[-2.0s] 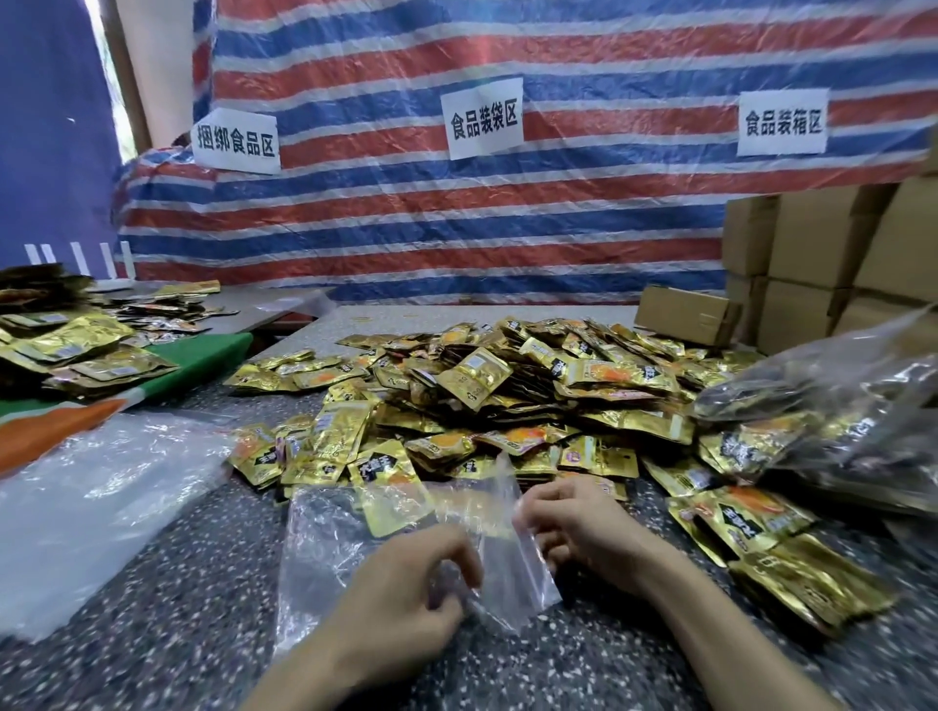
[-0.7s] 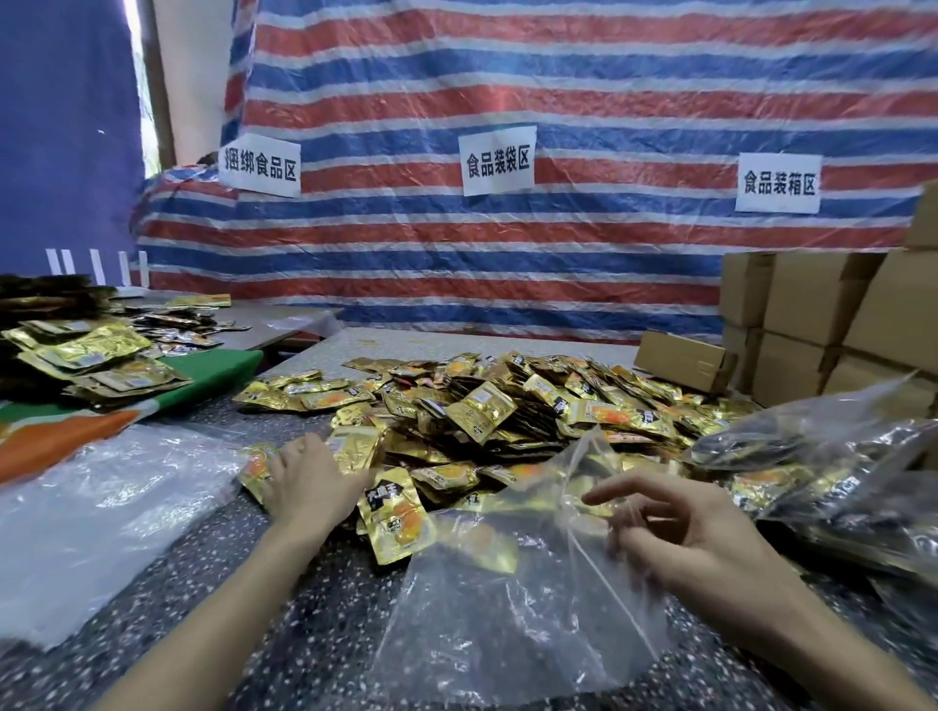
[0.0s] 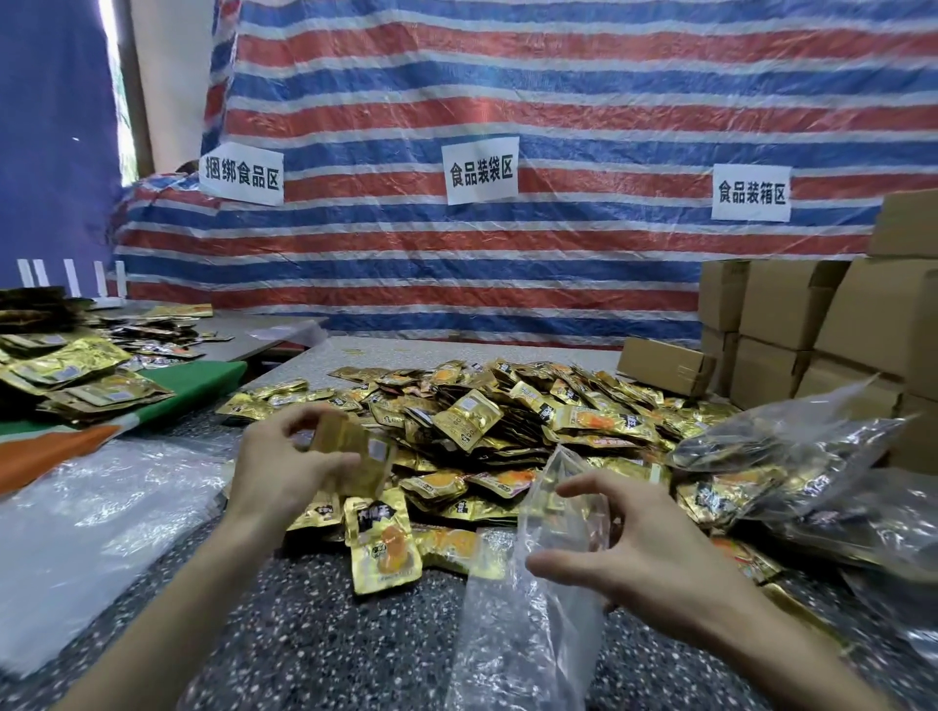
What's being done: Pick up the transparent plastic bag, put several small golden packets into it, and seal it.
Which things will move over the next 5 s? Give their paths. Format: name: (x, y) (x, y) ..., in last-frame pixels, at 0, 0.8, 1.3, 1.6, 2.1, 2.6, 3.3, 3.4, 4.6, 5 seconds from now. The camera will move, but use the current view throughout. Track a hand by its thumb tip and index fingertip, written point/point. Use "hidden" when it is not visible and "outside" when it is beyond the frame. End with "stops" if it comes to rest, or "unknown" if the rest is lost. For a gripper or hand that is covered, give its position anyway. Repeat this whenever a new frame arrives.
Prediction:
transparent zip bag: (531, 601) (539, 620) (576, 609) (579, 602) (548, 612) (543, 632) (563, 542) (560, 549) (480, 548) (522, 565)
bunch of golden packets: (353, 454) (500, 521) (573, 504) (565, 503) (560, 509) (579, 509) (557, 555) (550, 597) (496, 642) (529, 626)
golden packet with orange print: (381, 541) (381, 541) (381, 541) (368, 555) (379, 500) (492, 528) (505, 397) (508, 403) (469, 608) (469, 606)
left hand: (355, 460)/(346, 412) (500, 513)/(528, 495) (394, 520)/(350, 514) (395, 540)/(343, 525) (391, 485)/(406, 492) (502, 520)/(499, 511) (529, 380)/(531, 390) (530, 382)/(532, 395) (487, 344)/(497, 351) (475, 465)/(509, 441)
right hand: (523, 585)/(543, 493) (505, 612)/(493, 501) (544, 493)/(555, 485) (556, 490)/(559, 476) (578, 478)/(570, 475) (563, 475)/(565, 475) (571, 484)/(572, 399) (575, 483)/(568, 396) (535, 413)/(529, 413) (561, 407)/(548, 413)

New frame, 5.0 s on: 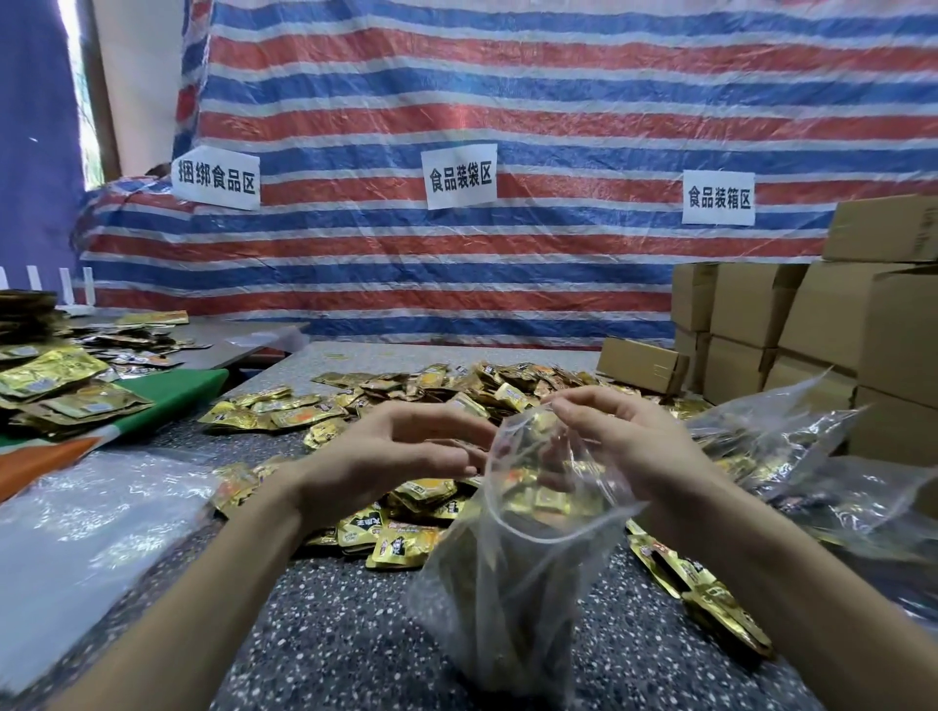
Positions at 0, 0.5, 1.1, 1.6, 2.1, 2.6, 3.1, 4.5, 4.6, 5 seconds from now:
transparent zip bag: (516, 557) (522, 549) (543, 538) (544, 543) (549, 550) (531, 551) (538, 573) stops
bunch of golden packets: (528, 608) (539, 588) (568, 582) (588, 589) (593, 588) (574, 587) (578, 594) (591, 601) stops
golden packet with orange print: (472, 594) (487, 592) (513, 602) (521, 600) (526, 609) (509, 609) (510, 617) (521, 630) stops
left hand: (470, 465)/(500, 441) (468, 441)/(470, 434) (445, 400)/(458, 402) (439, 417)/(445, 426) (446, 448)/(457, 448) (439, 430)/(436, 421) (596, 455)/(587, 454) (546, 460)/(534, 465) (542, 458)/(531, 464) (510, 459)/(503, 473)
right hand: (549, 407)/(537, 414) (622, 531)/(612, 486) (659, 449)/(640, 446) (640, 436)/(637, 436) (627, 433)/(616, 444) (615, 450)/(611, 456) (591, 458)/(596, 462) (572, 468)/(583, 472) (565, 476)/(572, 472) (570, 469)/(578, 472)

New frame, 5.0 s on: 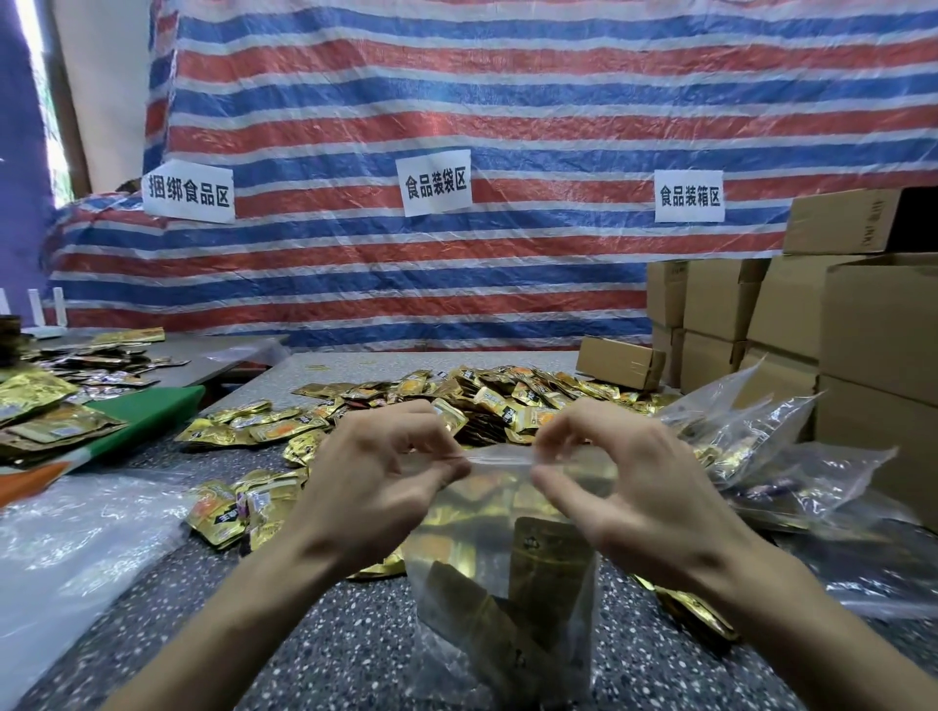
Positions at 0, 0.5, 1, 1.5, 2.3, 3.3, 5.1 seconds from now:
transparent zip bag: (503, 575) (507, 576) (504, 590) (509, 570) (516, 540) (688, 414) (688, 414)
bunch of golden packets: (551, 594) (554, 595) (545, 604) (547, 597) (528, 568) hidden hidden
golden packet with orange print: (481, 627) (483, 629) (482, 636) (473, 623) (468, 591) hidden hidden
left hand: (472, 463)/(464, 477) (446, 465)/(442, 467) (448, 464)/(459, 482) (434, 439)/(451, 444) (488, 420)/(497, 399) (429, 507)/(437, 486) (297, 486)/(285, 490)
right hand: (528, 470)/(537, 472) (495, 476)/(512, 476) (446, 469)/(447, 454) (534, 462)/(544, 472) (517, 563)/(508, 556) (532, 499)/(524, 517) (511, 522)/(511, 540)

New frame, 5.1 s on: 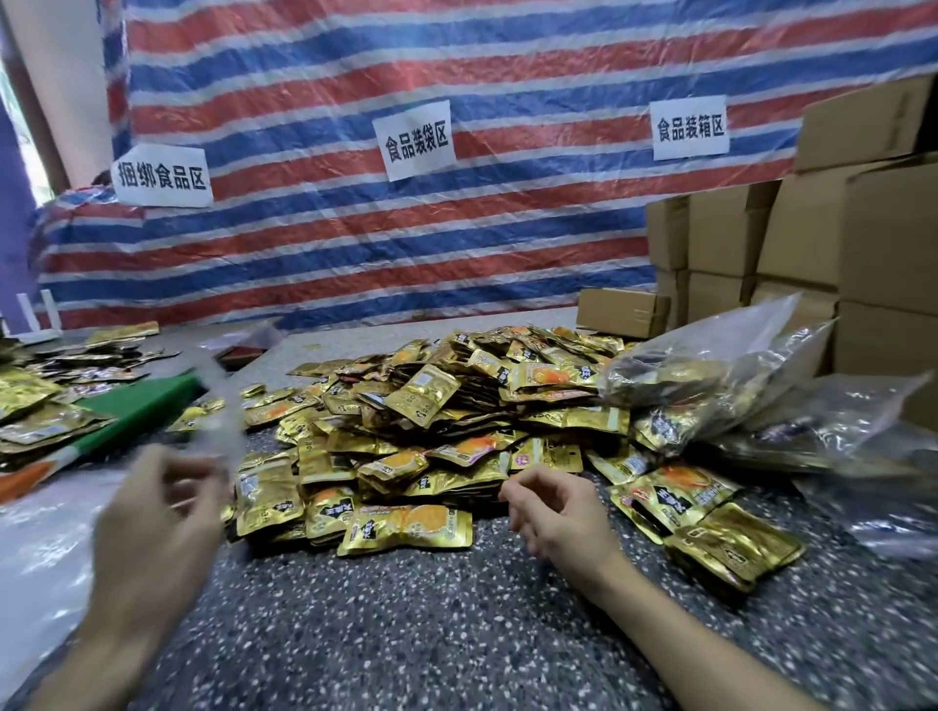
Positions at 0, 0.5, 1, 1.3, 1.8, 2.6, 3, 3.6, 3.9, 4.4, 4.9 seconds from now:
transparent zip bag: (220, 418) (495, 542) (495, 564) (470, 542) (509, 506) (489, 472) (496, 472) (502, 484) (485, 494) (488, 482) (505, 464)
bunch of golden packets: (575, 419) (575, 419) (575, 419) (575, 419) (575, 419) (574, 418) (580, 394) (497, 341) (500, 427) (478, 490) (497, 488)
left hand: (261, 466)/(249, 471) (500, 570)/(544, 535) (505, 533)/(515, 551) (511, 536)/(484, 567) (446, 480)/(417, 500) (461, 458)/(465, 462) (472, 464)/(471, 466) (478, 465)/(476, 468) (464, 452)/(466, 456) (453, 449)/(450, 411) (451, 440)/(443, 432)
right hand: (502, 485)/(503, 504) (557, 430)/(538, 494) (491, 500)/(504, 523) (500, 495)/(526, 516) (573, 439)/(610, 461) (584, 432)/(574, 404) (594, 394)/(582, 380) (533, 303)/(530, 311) (492, 397)/(504, 407) (516, 434)/(491, 398) (529, 375)/(513, 366)

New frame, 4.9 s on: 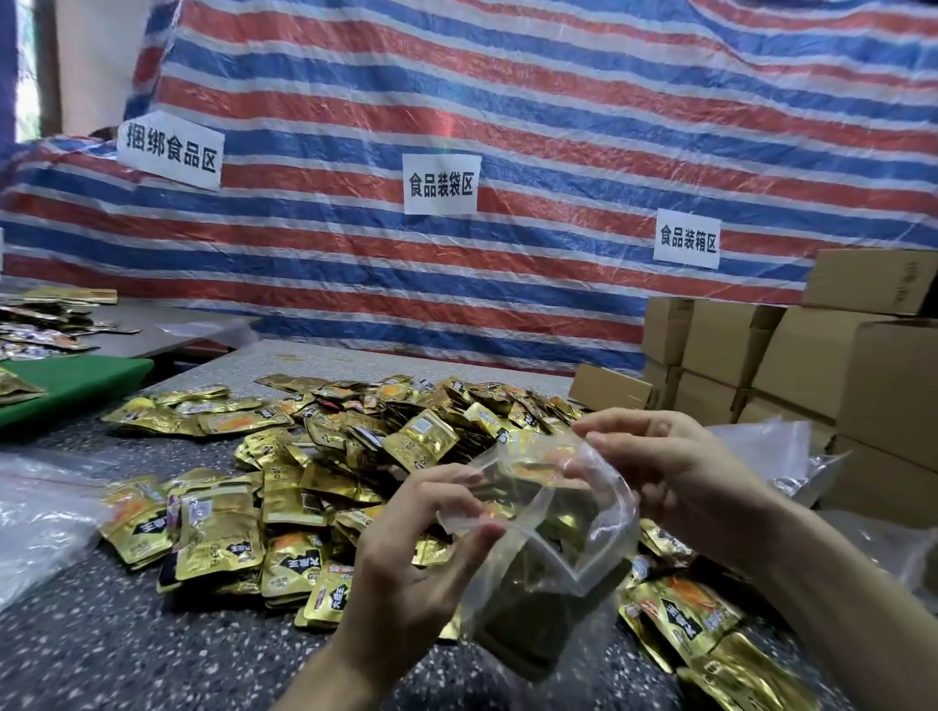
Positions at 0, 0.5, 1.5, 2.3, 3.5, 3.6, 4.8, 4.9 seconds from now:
transparent zip bag: (550, 560) (552, 564) (537, 547) (516, 590) (539, 569) (565, 579) (510, 565) (515, 569)
bunch of golden packets: (545, 594) (548, 593) (532, 585) (498, 638) (503, 634) (517, 648) (465, 650) (467, 654)
golden packet with orange print: (551, 449) (551, 449) (549, 404) (539, 500) (517, 582) (535, 591) (479, 590) (487, 586)
left hand: (496, 521)/(480, 506) (514, 531)/(493, 509) (504, 523)/(489, 510) (490, 512)/(469, 522) (409, 463)/(425, 461) (427, 458)/(440, 452) (415, 457)/(435, 460) (421, 463)/(439, 465)
right hand: (587, 459)/(565, 444) (552, 474)/(559, 429) (543, 436)/(568, 424) (525, 496)/(523, 504) (624, 482)/(623, 476) (626, 485)/(623, 478) (604, 493)/(589, 484) (614, 471)/(592, 475)

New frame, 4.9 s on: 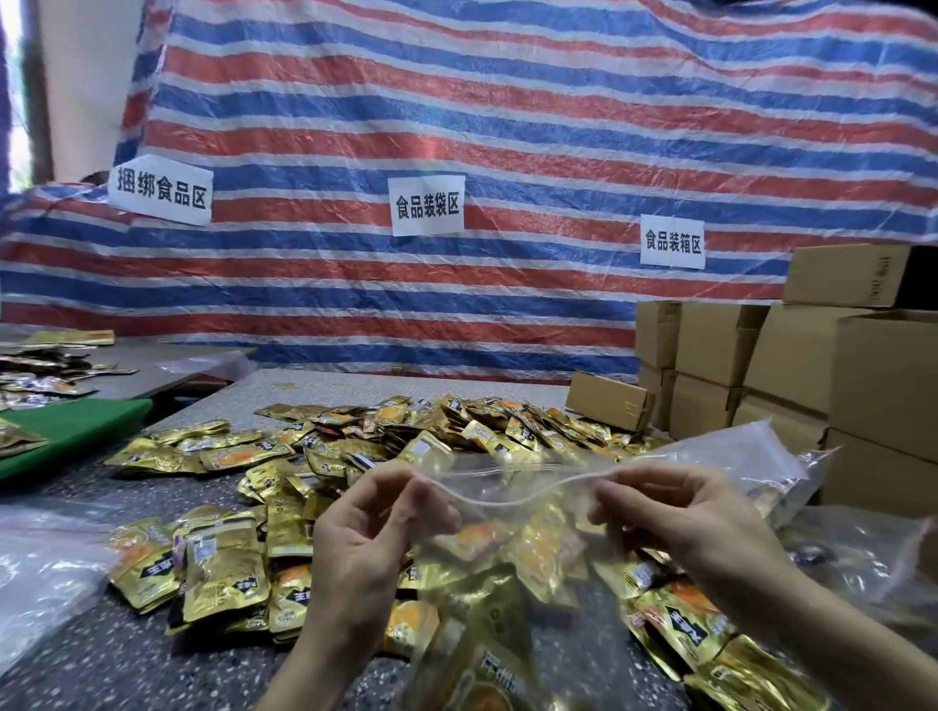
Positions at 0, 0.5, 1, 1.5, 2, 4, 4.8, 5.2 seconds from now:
transparent zip bag: (513, 589) (515, 568) (496, 578) (467, 598) (463, 600) (659, 591) (718, 461) (761, 471)
bunch of golden packets: (472, 677) (477, 676) (484, 682) (476, 697) (471, 701) hidden (641, 498) hidden
golden packet with orange print: (487, 608) (492, 610) (493, 602) (489, 612) (488, 614) (553, 648) (666, 455) hidden
left hand: (417, 490)/(435, 491) (399, 468)/(401, 475) (433, 483)/(435, 479) (431, 484)/(436, 484) (422, 480)/(423, 485) (469, 473)/(464, 478) (582, 561)/(594, 557) (556, 534)/(574, 533)
right hand: (600, 487)/(583, 490) (635, 478)/(612, 478) (597, 442)/(576, 414) (436, 480)/(438, 481) (448, 488)/(455, 489) (557, 709)/(538, 659) (702, 476)/(702, 478) (566, 487)/(563, 523)

